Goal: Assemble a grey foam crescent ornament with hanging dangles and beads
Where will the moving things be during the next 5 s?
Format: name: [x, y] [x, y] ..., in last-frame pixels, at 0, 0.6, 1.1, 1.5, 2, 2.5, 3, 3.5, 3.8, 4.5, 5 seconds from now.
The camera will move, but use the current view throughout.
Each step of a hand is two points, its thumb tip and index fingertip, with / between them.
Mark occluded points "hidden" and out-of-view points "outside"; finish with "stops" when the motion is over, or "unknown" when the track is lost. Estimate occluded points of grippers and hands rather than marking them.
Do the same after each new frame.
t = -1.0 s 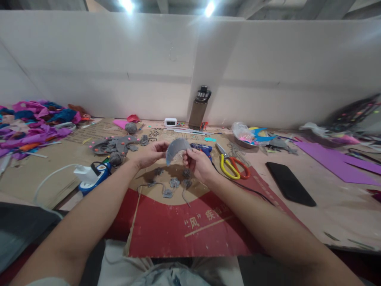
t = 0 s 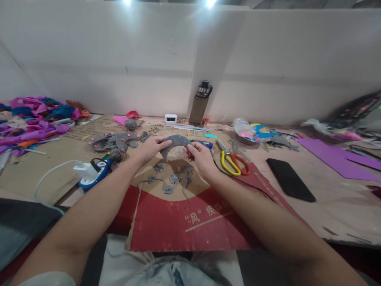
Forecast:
grey foam crescent: [176, 141] [174, 142] [171, 145] [175, 156] stops
left hand: [173, 142]/[171, 148] [171, 145]/[170, 143] [168, 148]/[169, 144] [164, 140]/[163, 137] [180, 143]/[181, 143] [181, 145]/[178, 147] [183, 150]/[178, 154] [179, 149]/[175, 155] [180, 146]/[181, 149] [188, 152]/[180, 156] [180, 142]/[179, 148]
right hand: [187, 145]/[188, 150] [186, 149]/[185, 154] [189, 149]/[188, 148] [190, 149]/[189, 147] [186, 145]/[185, 144] [179, 143]/[184, 141] [180, 148]/[182, 146] [183, 148]/[181, 149] [183, 147]/[180, 150] [180, 150]/[179, 146] [185, 146]/[180, 148]

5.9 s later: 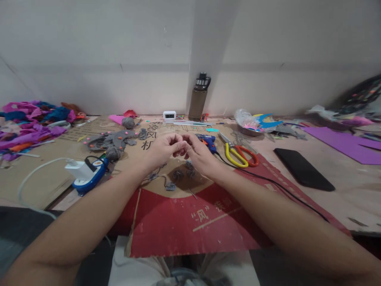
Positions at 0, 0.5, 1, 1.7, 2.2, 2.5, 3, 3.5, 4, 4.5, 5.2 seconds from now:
left hand: [190, 142]/[182, 149] [182, 132]/[182, 138] [189, 143]/[182, 147] [184, 133]/[185, 137] [191, 142]/[183, 147] [181, 129]/[178, 140] [164, 114]/[168, 124] [184, 139]/[181, 145] [185, 143]/[186, 143] [188, 136]/[186, 137] [171, 119]/[169, 128]
right hand: [182, 141]/[177, 141] [189, 133]/[181, 140] [182, 141]/[178, 144] [186, 135]/[183, 143] [183, 141]/[179, 141] [193, 129]/[180, 137] [193, 130]/[190, 134] [180, 142]/[179, 145] [186, 138]/[182, 143] [184, 131]/[182, 132] [187, 130]/[186, 131]

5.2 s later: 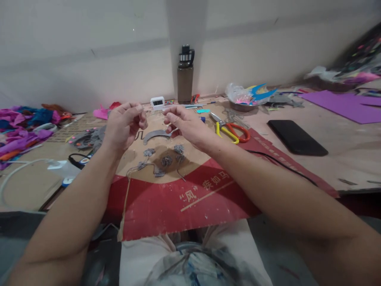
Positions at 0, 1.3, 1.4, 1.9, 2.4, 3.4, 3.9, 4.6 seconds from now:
blue hot glue gun: [202, 119] [202, 119] [202, 119] [202, 119] [202, 119] [187, 92] [175, 86] [169, 97]
left hand: [143, 104]/[144, 114] [160, 117]/[163, 120] [161, 118]/[164, 122] [168, 124]/[163, 133] [161, 119]/[160, 122] [185, 116]/[186, 123] [190, 98]/[193, 97] [180, 107]/[182, 112]
right hand: [166, 114]/[165, 116] [164, 118]/[163, 123] [165, 119]/[163, 125] [160, 126]/[158, 125] [165, 123]/[161, 125] [190, 113]/[194, 103] [185, 107]/[183, 100] [199, 99]/[194, 95]

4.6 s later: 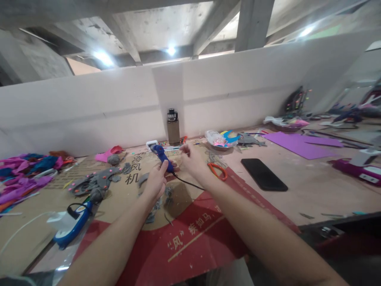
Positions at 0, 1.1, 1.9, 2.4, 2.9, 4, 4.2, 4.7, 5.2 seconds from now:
blue hot glue gun: [161, 153] [172, 158] [160, 155] [160, 155] [161, 156] [161, 157] [162, 157] [164, 157] [171, 159]
long translucent glue stick: hidden hidden [216, 120] [224, 129] [226, 133] [211, 152] [211, 151] [218, 156] [228, 166]
yellow and red handled scissors: [217, 170] [217, 170] [217, 170] [217, 170] [217, 170] [217, 170] [208, 173] [209, 166] [214, 163]
left hand: [169, 159]/[172, 161] [177, 169]/[183, 171] [168, 163]/[172, 167] [167, 163]/[171, 168] [169, 164]/[173, 170] [170, 163]/[173, 168] [171, 163]/[173, 169] [172, 164]/[174, 169] [177, 168]/[180, 173]
right hand: [183, 152]/[179, 148] [170, 148]/[171, 145] [187, 130]/[189, 130] [183, 140]/[183, 140] [181, 142]/[184, 143] [178, 156]/[181, 153] [192, 160]/[193, 161] [209, 166]/[209, 165] [187, 163]/[187, 169]

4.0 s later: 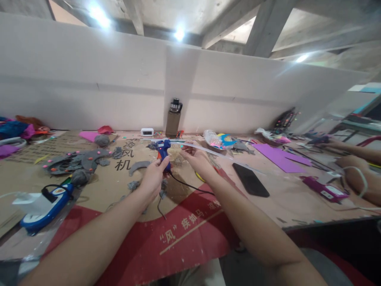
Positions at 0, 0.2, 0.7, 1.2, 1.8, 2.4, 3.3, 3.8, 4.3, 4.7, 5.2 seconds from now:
blue hot glue gun: [163, 148] [165, 148] [166, 148] [173, 152] [179, 151] [179, 158] [180, 162] stops
long translucent glue stick: [211, 152] [212, 151] [218, 157] [225, 168] [209, 155] [208, 160] [222, 165] stops
yellow and red handled scissors: [201, 173] [203, 172] [203, 165] [210, 164] stops
left hand: [172, 157]/[172, 162] [173, 157]/[173, 162] [175, 158]/[174, 162] [179, 162]/[179, 168] [185, 175]/[185, 174] [166, 155]/[167, 159] [153, 159]/[151, 165] [148, 158]/[147, 160] [153, 164]/[154, 165] stops
right hand: [180, 150]/[183, 147] [191, 156]/[191, 158] [204, 165]/[204, 164] [187, 158]/[185, 164] [180, 161]/[177, 161] [180, 159]/[185, 159] [175, 163]/[174, 171] [178, 171]/[171, 172] [170, 181]/[160, 178] [170, 182]/[160, 179] [171, 192]/[166, 194]

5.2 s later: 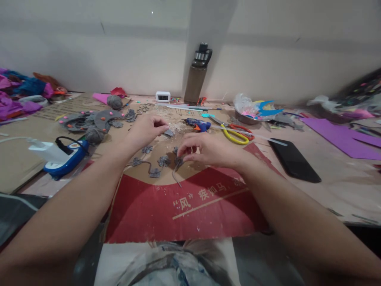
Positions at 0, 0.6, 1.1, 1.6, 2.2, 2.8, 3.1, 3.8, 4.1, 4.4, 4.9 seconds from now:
grey yarn dangle with two foam flowers: [178, 157] [175, 166] [177, 145] [183, 140] [186, 140] [188, 140] [188, 140] [187, 139] [187, 135] [189, 133] [198, 129]
left hand: [168, 128]/[168, 130] [167, 125]/[168, 126] [183, 143]/[182, 146] [185, 136]/[188, 142] [186, 137]/[186, 146] [186, 153]/[183, 153] [184, 155]/[182, 149] [184, 154]/[182, 151] [184, 150]/[180, 150] [184, 146]/[180, 148] [182, 152]/[180, 150]
right hand: [186, 157]/[180, 159] [176, 163]/[176, 168] [180, 139]/[182, 141] [186, 127]/[188, 131] [194, 121]/[197, 125] [196, 119]/[199, 124] [197, 120]/[200, 123] [196, 117]/[200, 122] [198, 115]/[203, 120] [201, 115]/[204, 119] [204, 112]/[208, 115]

